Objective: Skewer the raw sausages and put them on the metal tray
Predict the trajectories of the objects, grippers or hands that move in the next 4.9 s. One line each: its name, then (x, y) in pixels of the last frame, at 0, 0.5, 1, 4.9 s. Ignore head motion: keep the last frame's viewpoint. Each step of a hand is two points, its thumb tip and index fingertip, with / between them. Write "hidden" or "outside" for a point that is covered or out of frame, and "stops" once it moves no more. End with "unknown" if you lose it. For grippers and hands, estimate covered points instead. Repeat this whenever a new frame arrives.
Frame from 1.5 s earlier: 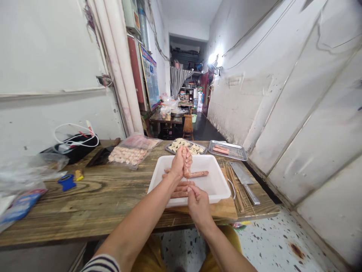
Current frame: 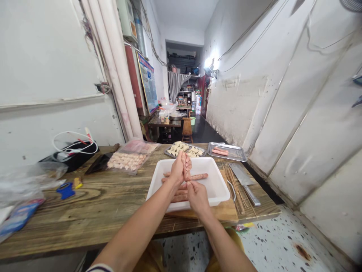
raw pink sausage: (186, 167) (195, 158) (196, 163) (223, 147)
thin bamboo skewer: (190, 183) (208, 174) (210, 178) hidden
left hand: (183, 149)/(187, 156) (188, 153)/(189, 152) (196, 157)/(194, 158) unknown
right hand: (189, 181)/(183, 189) (211, 177)/(205, 179) (213, 179)/(207, 181) (240, 191)/(243, 196)

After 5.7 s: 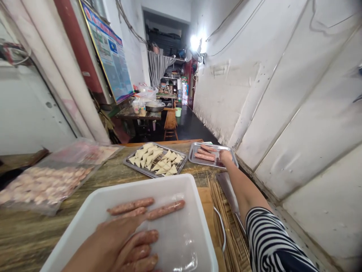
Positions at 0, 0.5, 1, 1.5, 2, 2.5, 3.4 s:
raw pink sausage: (199, 152) (162, 159) (107, 225) (113, 234) (112, 222) (111, 233) (102, 239)
thin bamboo skewer: (215, 158) (189, 175) outside outside outside outside outside

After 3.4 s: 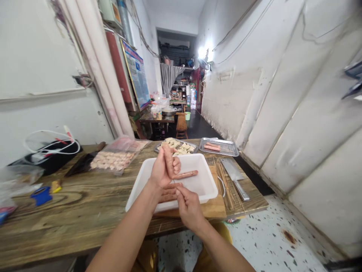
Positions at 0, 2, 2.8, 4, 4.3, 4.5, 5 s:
raw pink sausage: (169, 161) hidden (219, 143) stops
raw sausage on a skewer: (213, 145) (212, 137) (164, 165) (164, 158) (168, 161) (168, 161) (173, 161)
left hand: (164, 146)/(176, 152) (176, 167)/(177, 165) (153, 147)/(166, 156) (154, 145)/(168, 152) (160, 144)/(172, 154) (160, 145)/(172, 155) (162, 146)/(175, 148)
right hand: (178, 191)/(172, 199) (218, 139)/(217, 142) unknown

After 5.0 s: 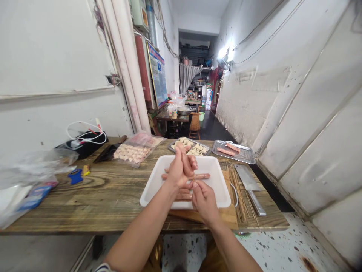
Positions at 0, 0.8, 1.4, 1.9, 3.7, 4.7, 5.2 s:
raw sausage on a skewer: (186, 162) (187, 160) (186, 159) (186, 161) (229, 148) stops
left hand: (177, 146)/(190, 149) (179, 144)/(193, 144) (177, 145)/(190, 148) (182, 143)/(189, 151) (187, 168)/(191, 166) unknown
right hand: (193, 183)/(189, 191) (196, 180)/(192, 185) (196, 180)/(192, 186) (195, 185)/(193, 192) (238, 151)/(239, 149) (235, 184)/(239, 186) unknown

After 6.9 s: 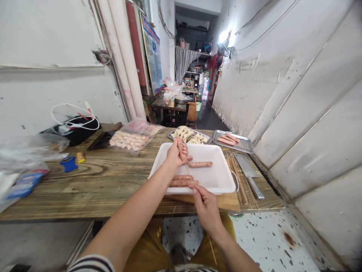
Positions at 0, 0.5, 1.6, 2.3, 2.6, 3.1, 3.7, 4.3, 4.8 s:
thin bamboo skewer: (196, 193) (196, 194) (191, 193) (188, 188) (185, 186) stops
right hand: (194, 189)/(187, 186) (194, 190)/(187, 190) (191, 191)/(184, 189) (189, 184)/(181, 186) (186, 186)/(178, 188) (185, 184)/(178, 189) (185, 179)/(177, 183) (185, 174)/(176, 180) (184, 173)/(177, 178)

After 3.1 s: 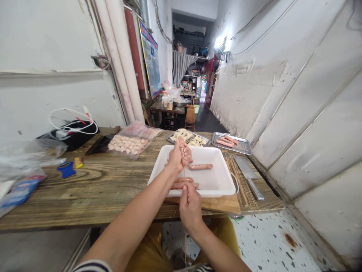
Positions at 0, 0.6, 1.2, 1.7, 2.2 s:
right hand: (186, 187)/(179, 192) (185, 181)/(178, 186) (185, 177)/(177, 183) (184, 176)/(178, 181) (185, 174)/(180, 179)

